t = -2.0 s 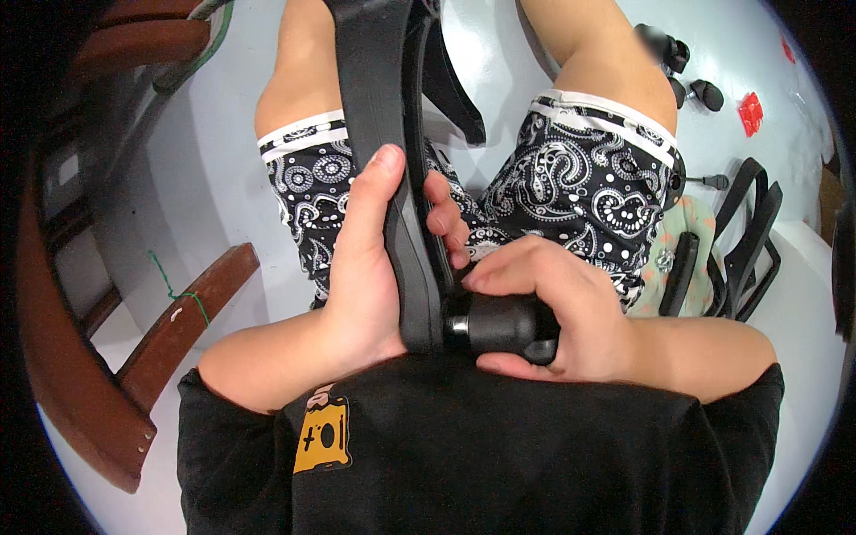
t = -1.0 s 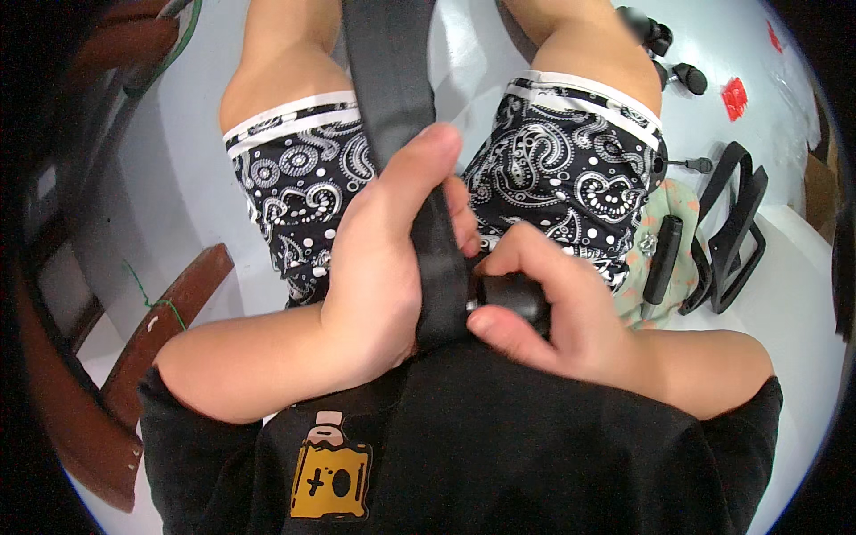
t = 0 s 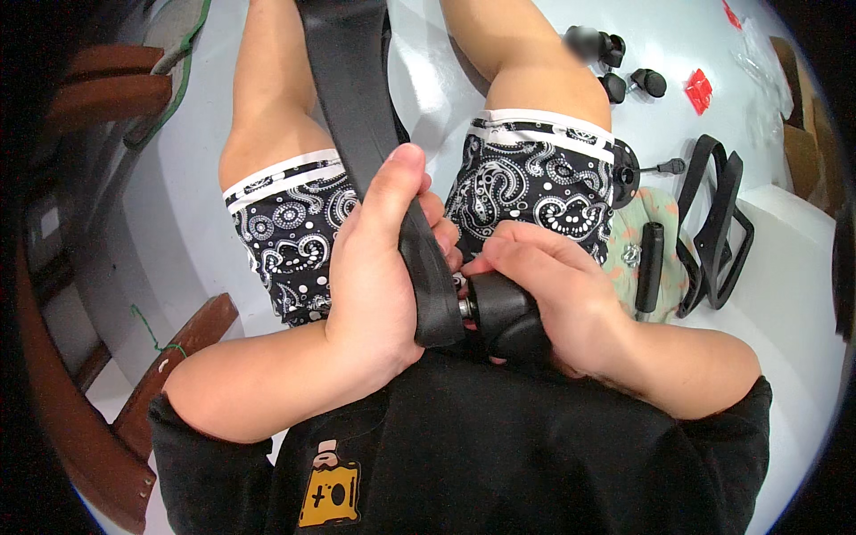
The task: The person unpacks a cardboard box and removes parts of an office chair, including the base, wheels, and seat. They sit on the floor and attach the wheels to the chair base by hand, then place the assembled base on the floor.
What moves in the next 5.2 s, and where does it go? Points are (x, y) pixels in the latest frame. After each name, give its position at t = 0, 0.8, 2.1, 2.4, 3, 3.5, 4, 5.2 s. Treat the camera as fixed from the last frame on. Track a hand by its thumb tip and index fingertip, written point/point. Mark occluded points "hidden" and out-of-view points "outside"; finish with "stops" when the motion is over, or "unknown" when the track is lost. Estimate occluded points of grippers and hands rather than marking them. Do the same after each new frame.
black five-leg chair base: (356, 80) (361, 96) (262, 60) (282, 26) (301, 22) (320, 31) (322, 45) (396, 6)
black caster wheel: (508, 314) (496, 362) (586, 284) (584, 231) (615, 194) (603, 202) (605, 191) (499, 351)
black caster wheel: (611, 88) (611, 88) (611, 88) (611, 88) hidden hidden hidden (630, 93)
left hand: (402, 150)/(426, 184) (403, 226)/(430, 253) (425, 334)/(416, 264) (533, 398)/(553, 145) (598, 317)/(605, 121) (602, 275)/(613, 134) (604, 318)/(614, 129) (460, 394)/(491, 319)
right hand: (489, 245)/(471, 278) (456, 317)/(470, 329) (584, 312)/(558, 207) (611, 211)/(583, 148) (710, 165)/(617, 86) (680, 177)/(611, 115) (694, 196)/(616, 140) (602, 93)/(621, 82)

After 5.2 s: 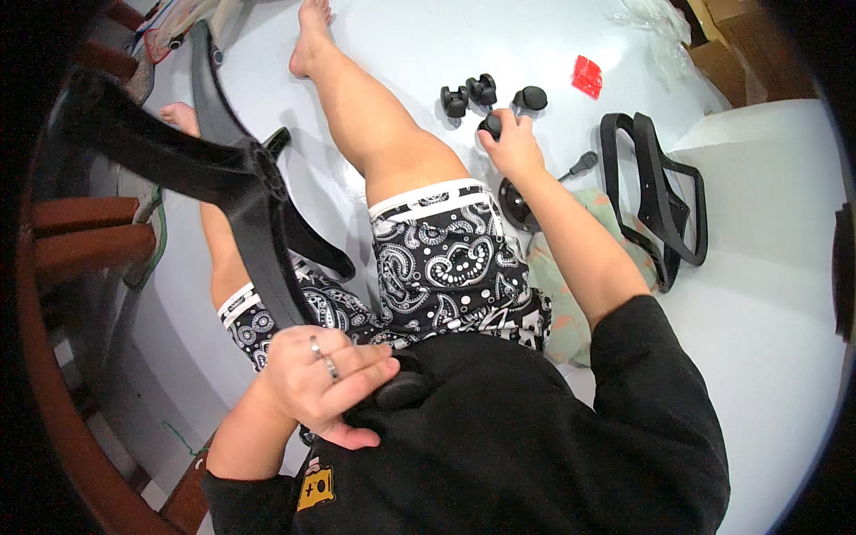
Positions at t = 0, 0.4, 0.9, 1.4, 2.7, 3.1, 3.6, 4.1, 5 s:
black five-leg chair base: (254, 181) (216, 177) (137, 149) (209, 171) (218, 191) (223, 181) (224, 168) (212, 185) (224, 204)
black caster wheel: (401, 384) (372, 393) (309, 341) (342, 316) hidden hidden hidden hidden hidden
black caster wheel: (491, 126) (509, 125) (507, 111) (388, 198) (404, 342) (424, 339) (420, 321) (416, 327) (405, 336)
left hand: (386, 424)/(387, 362) (57, 242)/(68, 151) unknown
right hand: (481, 135)/(497, 115) (496, 122)/(510, 113) (523, 95)/(518, 91) (410, 198)/(360, 150) (352, 477)/(370, 429) (381, 496)/(376, 481) (371, 451)/(382, 433) (565, 242)/(386, 226) (594, 188)/(374, 156)

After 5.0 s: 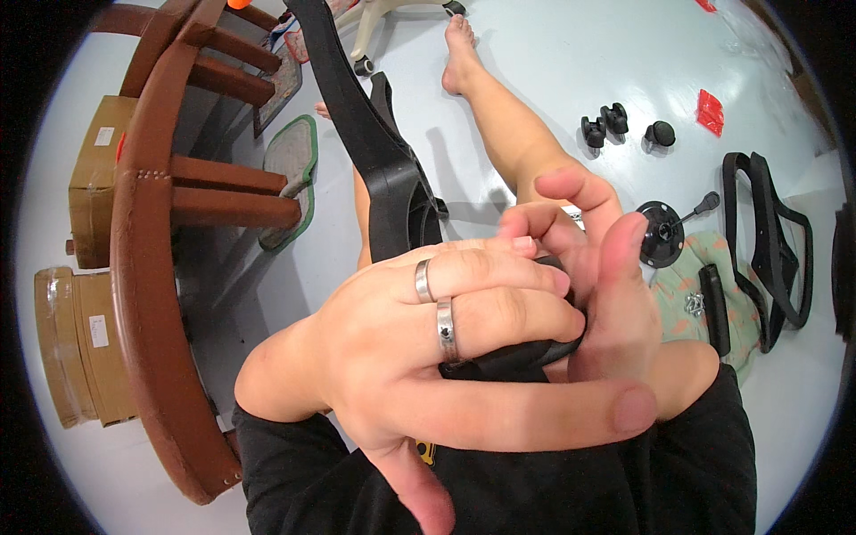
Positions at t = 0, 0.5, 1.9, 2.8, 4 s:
black five-leg chair base: (400, 194) (395, 204) (403, 190) (381, 154) (387, 165)
black caster wheel: (528, 328) (524, 342) (492, 359) (496, 308) hidden
black caster wheel: (593, 131) (593, 131) (593, 130) (566, 122) (566, 353)
left hand: (457, 514)/(575, 439) (512, 473)/(502, 419) (207, 28)/(248, 15) (342, 329)/(306, 200) (434, 351)/(413, 297)
right hand: (661, 211)/(530, 178) (610, 366)/(542, 216) (584, 148)/(592, 119) (566, 129)/(559, 86) (531, 495)/(672, 310)

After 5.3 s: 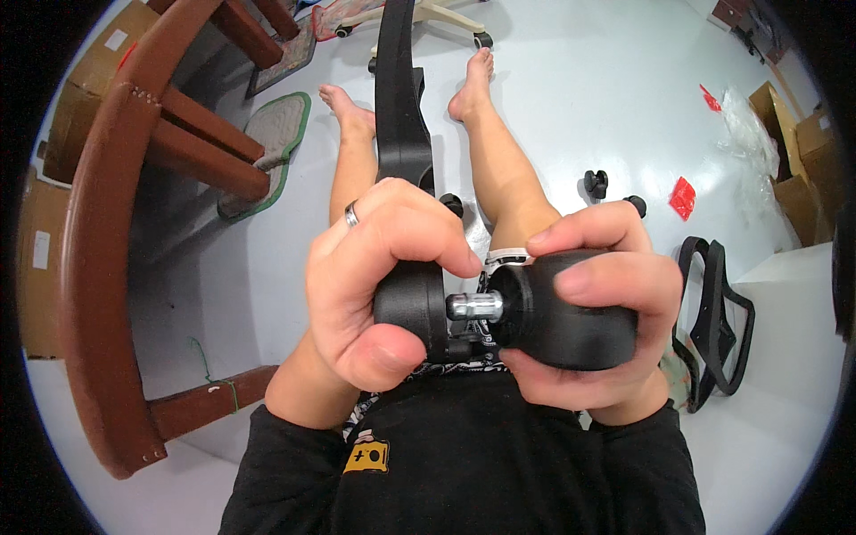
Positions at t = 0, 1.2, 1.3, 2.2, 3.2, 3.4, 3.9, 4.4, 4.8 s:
black five-leg chair base: (405, 158) (443, 149) (444, 149) (436, 164) (408, 192) (372, 160) (401, 124) (400, 172) (408, 154)
black caster wheel: (451, 206) hidden hidden hidden (522, 211) (478, 172) (504, 39) (481, 79) (467, 92)
black caster wheel: (471, 348) hidden hidden hidden hidden (479, 317) (449, 170) (476, 226) (456, 245)
black caster wheel: (564, 310) (628, 328) (632, 330) (577, 346) (454, 388) (338, 412) (488, 260) (529, 316) (486, 363)
black caster wheel: (597, 183) (597, 183) (597, 183) (597, 183) (597, 183) (597, 183) (586, 189) (569, 169) (522, 224)
left hand: (419, 372)/(457, 254) (478, 507)/(583, 329) (481, 504)/(590, 340) (532, 468)/(578, 393) outside outside (365, 309)/(380, 184) (315, 356)/(350, 215) (361, 324)/(394, 204)
right hand: (504, 354)/(566, 282) (650, 406)/(590, 223) (643, 394)/(613, 234) (599, 342)/(578, 295) (469, 356)/(450, 321) (565, 168)/(565, 164) (602, 176)/(593, 187) (582, 174)/(595, 144) (571, 241)/(516, 154)

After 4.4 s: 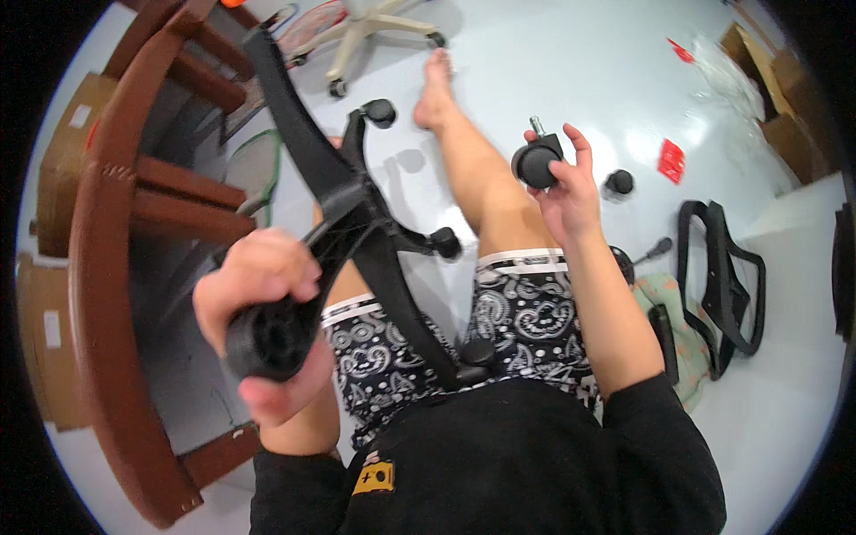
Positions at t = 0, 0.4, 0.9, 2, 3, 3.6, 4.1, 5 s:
black five-leg chair base: (356, 207) (311, 224) (371, 177) (423, 193) (486, 196) (376, 176) (370, 224) (401, 250)
black caster wheel: (379, 114) (339, 151) (412, 128) (487, 123) (575, 171) (424, 133) (440, 130) hidden
black caster wheel: (445, 243) (382, 310) (431, 291) hidden hidden (443, 301) hidden hidden
black caster wheel: (475, 356) (418, 417) (451, 403) (445, 414) hidden (468, 415) (444, 446) (571, 426)
black caster wheel: (538, 162) (422, 290) (543, 207) (572, 304) (608, 309) (546, 357) (507, 382) (543, 272)
left hand: (271, 420)/(285, 285) (285, 401)/(321, 267) (485, 306)/(360, 219) (505, 298)/(404, 256) (469, 272)/(336, 247) (442, 374)/(354, 219) (221, 423)/(422, 218) outside/(491, 93)
right hand: (552, 165)/(562, 129) (515, 265)/(441, 180) (647, 188)/(579, 99) (523, 307)/(542, 212) (542, 317)/(579, 238) (469, 305)/(490, 247) (419, 308)/(436, 264) (641, 224)/(666, 21)

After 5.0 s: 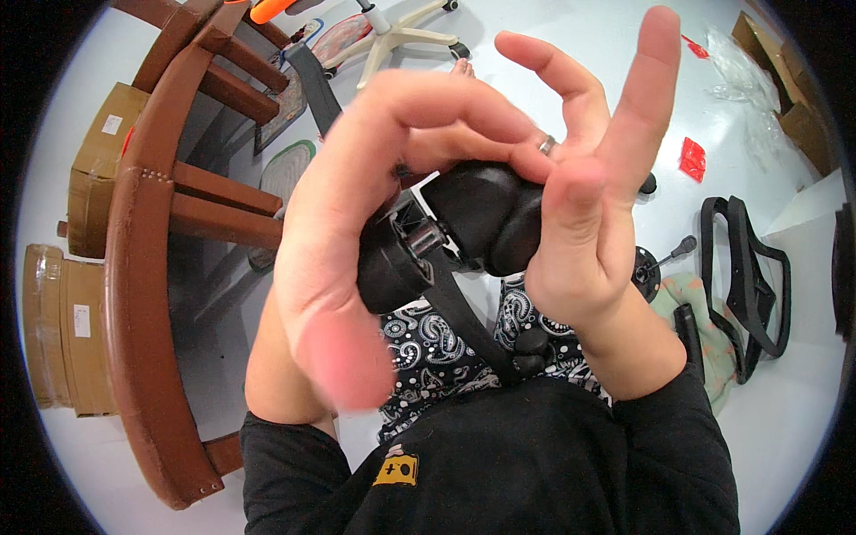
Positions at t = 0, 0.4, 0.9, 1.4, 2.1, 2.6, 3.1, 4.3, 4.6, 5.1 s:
black five-leg chair base: (395, 207) (413, 246) (435, 273) (451, 180) (400, 161) (406, 202) (403, 184) (372, 175) (377, 166) (389, 175)
black caster wheel: hidden hidden hidden (507, 138) (406, 48) (392, 70) (352, 20) (380, 17) (392, 15) (415, 8)
black caster wheel: hidden hidden hidden hidden (450, 147) (446, 169) (425, 92) (406, 128) (412, 129) (432, 118)
black caster wheel: (530, 348) (541, 362) (536, 382) (502, 299) (483, 255) (484, 291) (483, 215) (446, 273) hidden hidden
black caster wheel: (484, 214) (494, 226) (482, 239) (514, 256) (448, 287) (472, 363) (498, 337) (464, 381) (465, 381) (479, 384)
black caster wheel: (647, 183) (647, 183) (647, 183) (647, 183) (634, 183) (627, 191) (619, 171) (519, 225) (556, 231) (512, 244)
left hand: (240, 469)/(475, 102) (430, 217)/(415, 126) (413, 240)/(426, 127) (318, 274)/(352, 149) (396, 344)/(409, 279) (254, 98)/(316, 74) (280, 295)/(306, 225) (435, 232)/(391, 217) (460, 244)/(409, 215) (342, 365)/(429, 160)
right hand: (588, 188)/(630, 15) (512, 217)/(599, 22) (492, 236)/(523, 46) (502, 281)/(624, 8) (637, 165)/(644, 173) (634, 176)/(636, 186) (624, 172)/(626, 169) (526, 268)/(505, 151) (521, 301)/(524, 160) (482, 300)/(468, 189)

